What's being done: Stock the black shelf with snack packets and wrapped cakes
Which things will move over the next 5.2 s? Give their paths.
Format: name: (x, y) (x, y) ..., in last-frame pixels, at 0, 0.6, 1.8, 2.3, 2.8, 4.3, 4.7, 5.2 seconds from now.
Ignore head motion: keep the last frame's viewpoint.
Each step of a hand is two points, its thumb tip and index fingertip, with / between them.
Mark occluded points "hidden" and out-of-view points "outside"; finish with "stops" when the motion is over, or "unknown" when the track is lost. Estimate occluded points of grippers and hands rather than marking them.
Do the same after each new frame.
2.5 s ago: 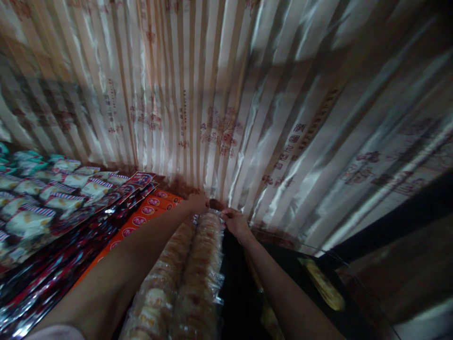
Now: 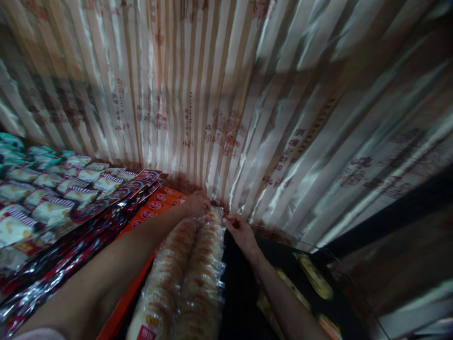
row of clear-wrapped round white cakes: (205, 274) (203, 273) (203, 278) (203, 282) (205, 298) (201, 287) stops
right hand: (224, 219)/(225, 221) (220, 218)/(221, 224) (221, 228)/(220, 231) (220, 234)/(221, 236) (220, 237)/(218, 238) (222, 241)/(221, 243) (222, 245)/(223, 249) (218, 246)/(217, 251)

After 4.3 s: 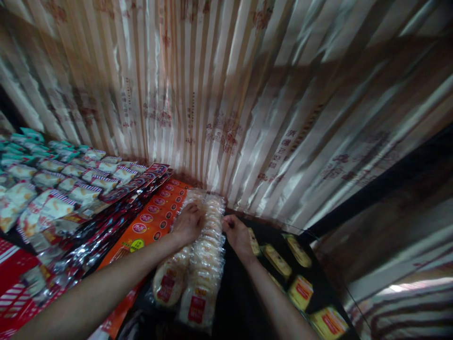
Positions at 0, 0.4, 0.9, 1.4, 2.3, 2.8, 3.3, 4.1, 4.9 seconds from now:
left hand: (202, 217)/(205, 220) (204, 220)/(205, 225) (202, 219)/(205, 225) (201, 218)/(204, 222) (200, 223)/(203, 224) (200, 222)/(203, 224) (200, 223)/(202, 223) (199, 230)/(201, 231) (198, 239)/(199, 238)
right hand: (224, 221)/(223, 223) (224, 223)/(225, 227) (221, 224)/(220, 229) (222, 225)/(224, 227) (219, 229)/(219, 230) (220, 239)/(222, 242) (219, 238)/(216, 241) (218, 248)/(219, 250) (217, 243)/(216, 248)

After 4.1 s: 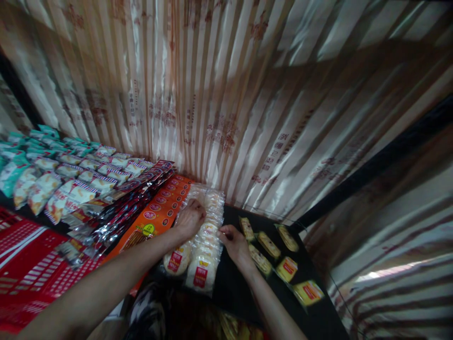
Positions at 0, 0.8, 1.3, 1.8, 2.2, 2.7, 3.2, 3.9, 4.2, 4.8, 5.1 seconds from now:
left hand: (204, 217)/(205, 218) (202, 224)/(203, 224) (202, 222)/(204, 224) (203, 226)/(203, 224) (201, 233)/(202, 230) (201, 231)/(203, 229) (200, 239)/(204, 235) (197, 242)/(203, 238) (191, 291)/(201, 271) (195, 289)/(198, 267) (196, 288)/(198, 266)
right hand: (219, 232)/(220, 234) (219, 227)/(218, 232) (218, 239)/(219, 243) (219, 235)/(217, 239) (222, 238)/(225, 239) (218, 247)/(217, 252) (221, 249)/(225, 248) (217, 259)/(218, 265) (219, 254)/(219, 260) (210, 266)/(220, 252) (207, 267)/(218, 251)

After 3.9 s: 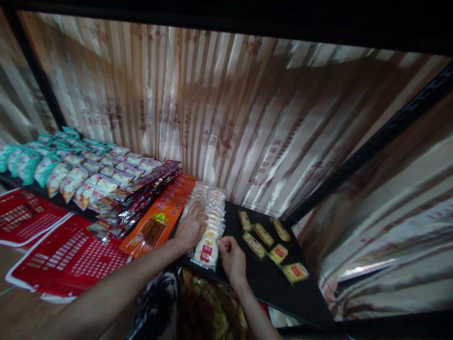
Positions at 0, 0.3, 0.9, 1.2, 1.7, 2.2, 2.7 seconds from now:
left hand: (203, 226)/(208, 223) (199, 262)/(206, 248) (202, 263)/(204, 246) (202, 263)/(204, 245) (200, 270)/(202, 248) (205, 316)/(208, 315) (203, 330)/(202, 328)
right hand: (219, 240)/(220, 246) (221, 236)/(221, 242) (213, 246)/(221, 238) (211, 247)/(220, 237) (232, 282)/(235, 267) (228, 339)/(223, 324) (213, 323)/(213, 305)

